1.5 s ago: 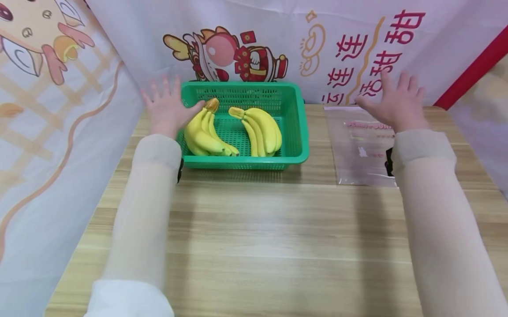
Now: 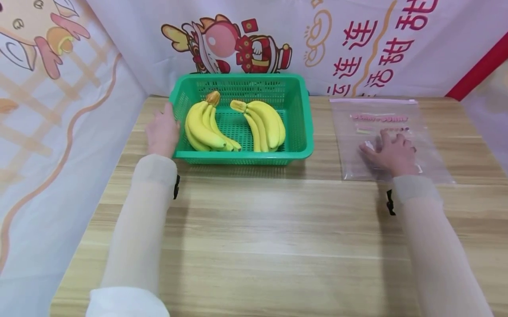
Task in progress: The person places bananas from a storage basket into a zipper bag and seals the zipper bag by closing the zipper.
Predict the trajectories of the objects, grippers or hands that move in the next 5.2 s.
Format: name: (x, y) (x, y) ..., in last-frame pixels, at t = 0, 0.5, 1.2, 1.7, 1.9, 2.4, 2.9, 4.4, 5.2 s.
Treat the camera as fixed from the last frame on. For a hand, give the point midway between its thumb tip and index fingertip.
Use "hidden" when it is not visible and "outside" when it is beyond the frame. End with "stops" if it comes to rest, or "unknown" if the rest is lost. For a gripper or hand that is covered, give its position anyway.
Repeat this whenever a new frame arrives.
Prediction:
right hand: (367, 136) (365, 145) (368, 147) (377, 144) (376, 147) (378, 146) (378, 146) (376, 149) (376, 150)

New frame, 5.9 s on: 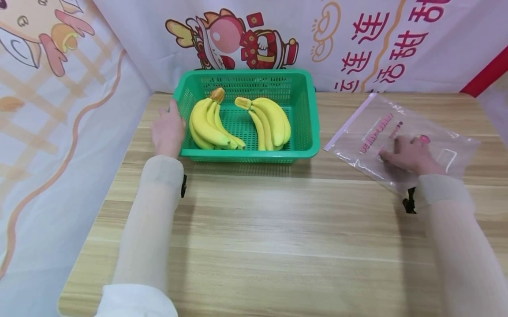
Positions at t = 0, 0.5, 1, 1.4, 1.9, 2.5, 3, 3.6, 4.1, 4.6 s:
right hand: (383, 148) (380, 137) (378, 138) (380, 143) (380, 142) (367, 139) (366, 140) (364, 139) (339, 138) (330, 145)

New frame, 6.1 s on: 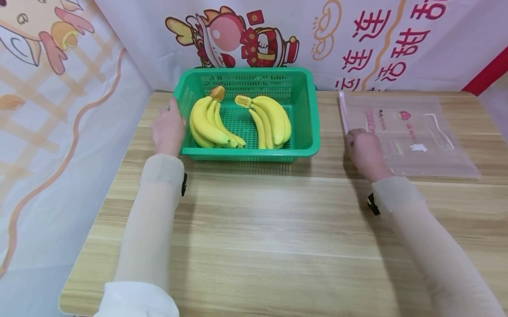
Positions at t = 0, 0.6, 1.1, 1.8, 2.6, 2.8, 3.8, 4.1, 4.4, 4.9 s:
clear zipper bag with pink print: (402, 133) (406, 128) (406, 125) (412, 121) stops
right hand: (344, 138) (353, 133) (360, 129) (365, 125) (379, 117) (383, 113) (390, 107) (395, 107) stops

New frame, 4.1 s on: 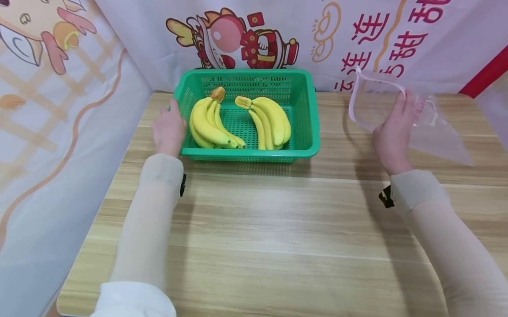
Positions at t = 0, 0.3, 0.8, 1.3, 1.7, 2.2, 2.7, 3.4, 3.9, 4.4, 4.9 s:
left hand: (175, 109) (174, 108) (174, 106) (213, 97) (251, 106) (273, 110) (276, 115) (279, 120) (277, 124) (275, 123) (269, 117)

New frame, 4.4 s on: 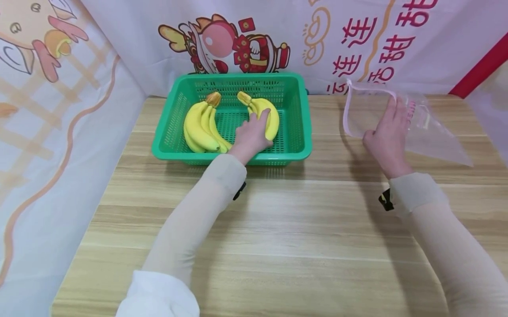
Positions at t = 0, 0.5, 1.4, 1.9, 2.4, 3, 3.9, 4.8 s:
clear zipper bag with pink print: (404, 123) (405, 123) (401, 122) (399, 122) (391, 119) (387, 119) (380, 120) (382, 119)
bunch of yellow bananas: (263, 119) (261, 115) (263, 93) (279, 86) (297, 94) (312, 105) (324, 110) (329, 110)
left hand: (268, 126) (262, 120) (260, 100) (273, 95) (287, 99) (301, 102) (310, 101) (321, 101)

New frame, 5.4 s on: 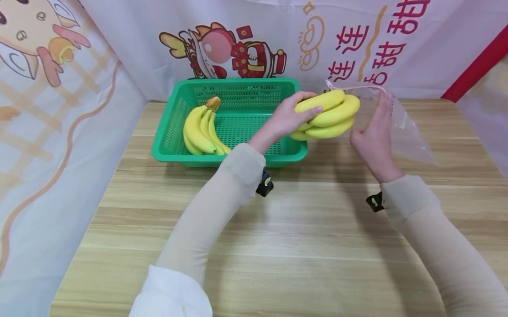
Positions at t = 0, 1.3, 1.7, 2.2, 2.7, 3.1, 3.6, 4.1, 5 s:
clear zipper bag with pink print: (377, 122) (377, 121) (374, 122) (372, 124) (369, 123) stops
bunch of yellow bananas: (327, 114) (330, 114) (330, 114) (330, 115) (330, 113) (334, 115) (336, 119) (340, 119) (347, 131)
left hand: (316, 102) (315, 102) (317, 100) (316, 99) (309, 97) (313, 100) (316, 104) (317, 111) (284, 102)

